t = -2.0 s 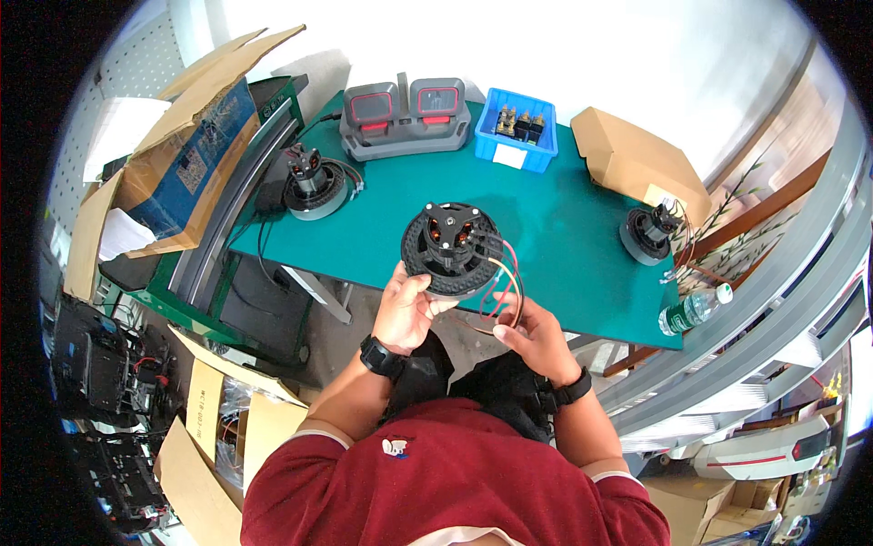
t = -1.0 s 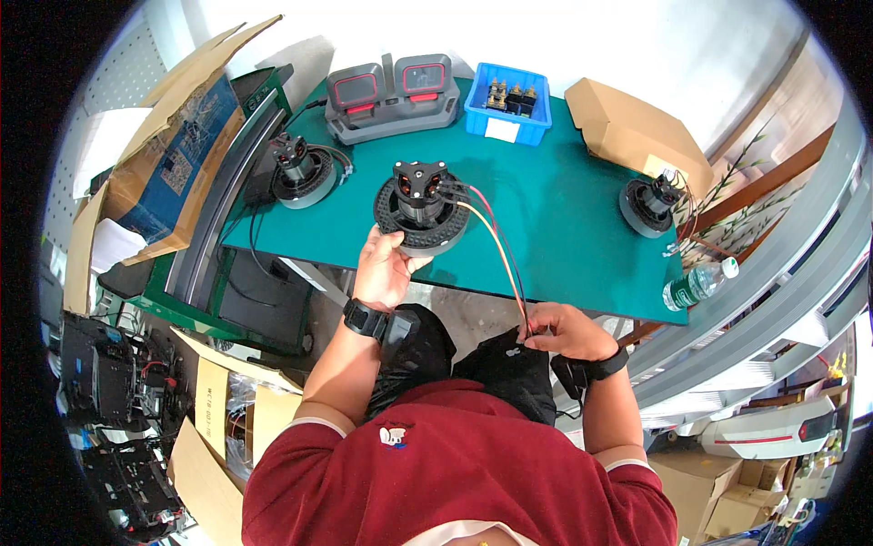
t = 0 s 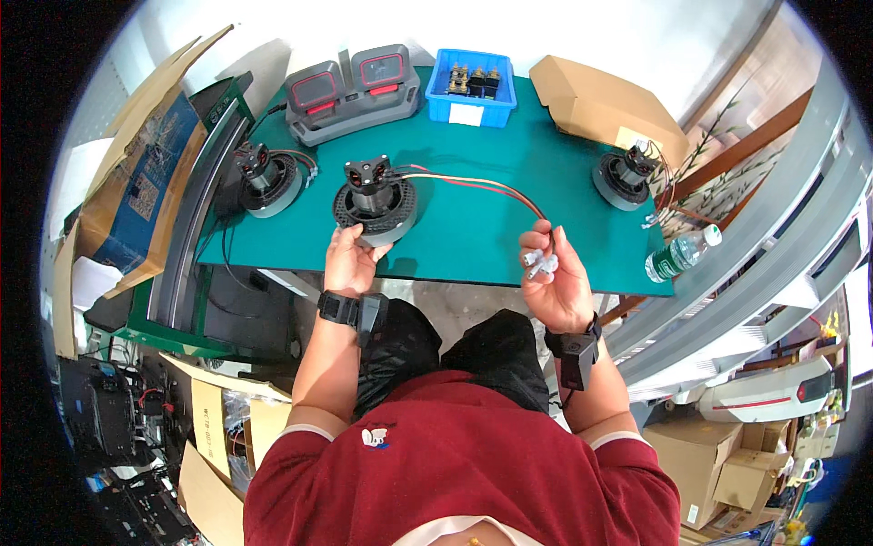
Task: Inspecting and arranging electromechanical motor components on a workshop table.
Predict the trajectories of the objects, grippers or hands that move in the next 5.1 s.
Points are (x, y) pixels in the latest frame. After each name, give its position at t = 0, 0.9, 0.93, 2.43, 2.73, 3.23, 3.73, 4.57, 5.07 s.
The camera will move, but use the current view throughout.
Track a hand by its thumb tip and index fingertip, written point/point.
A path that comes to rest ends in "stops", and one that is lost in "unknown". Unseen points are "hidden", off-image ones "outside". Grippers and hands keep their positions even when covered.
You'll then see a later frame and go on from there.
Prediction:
black motor with wires: (374, 202) (375, 204) (374, 202) (356, 156) (356, 159) stops
left hand: (357, 224)/(365, 213) (360, 224)/(367, 213) (360, 224)/(366, 212) (337, 170)/(345, 169) (341, 174)/(332, 172) (333, 178)/(325, 169) (329, 179)/(321, 172) (339, 273)/(337, 269) (278, 245)/(277, 239)
right hand: (562, 229)/(545, 226) (501, 293)/(501, 294) (500, 294)/(499, 294) (407, 263)/(409, 260) (392, 274)/(393, 275) (373, 287)/(370, 293) (347, 294)/(344, 294) (348, 314)/(337, 281) (604, 204)/(613, 202)

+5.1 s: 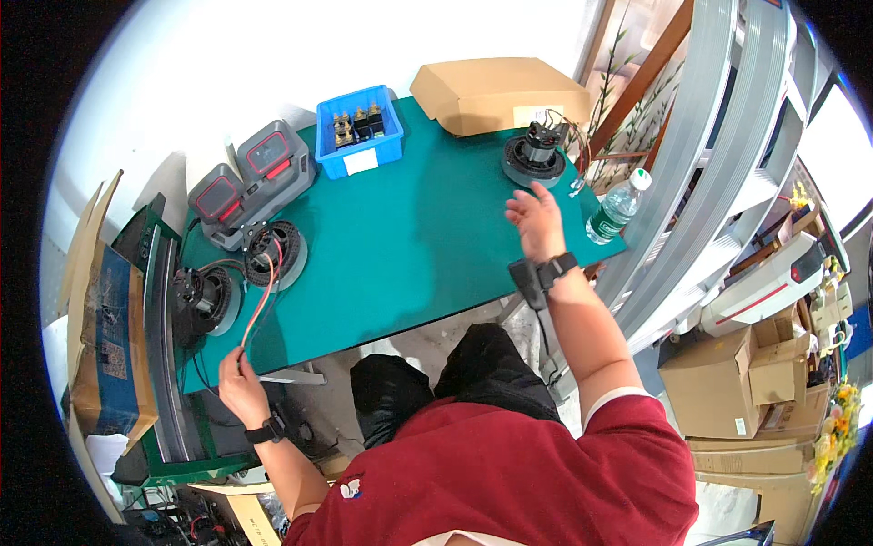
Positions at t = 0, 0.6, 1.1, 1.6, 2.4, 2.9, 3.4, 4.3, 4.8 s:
black motor with wires: (533, 157) (534, 158) (530, 152) (528, 155) (383, 282) (375, 295) (371, 291) (383, 277) (389, 275)
left hand: (242, 356)/(239, 351) (253, 366)/(235, 348) (333, 351)/(328, 332) (362, 334)/(348, 306) (390, 319)/(365, 294) (382, 332)/(364, 302) (365, 324)/(355, 291) (361, 298)/(360, 272) (368, 296)/(351, 269)
right hand: (521, 193)/(531, 184) (546, 167)/(537, 186) (544, 160)/(536, 176) (540, 167)/(533, 178) (424, 301)/(429, 271) (414, 324)/(429, 276) (496, 291)/(491, 285) (471, 235)/(424, 234) (434, 268)/(415, 253)

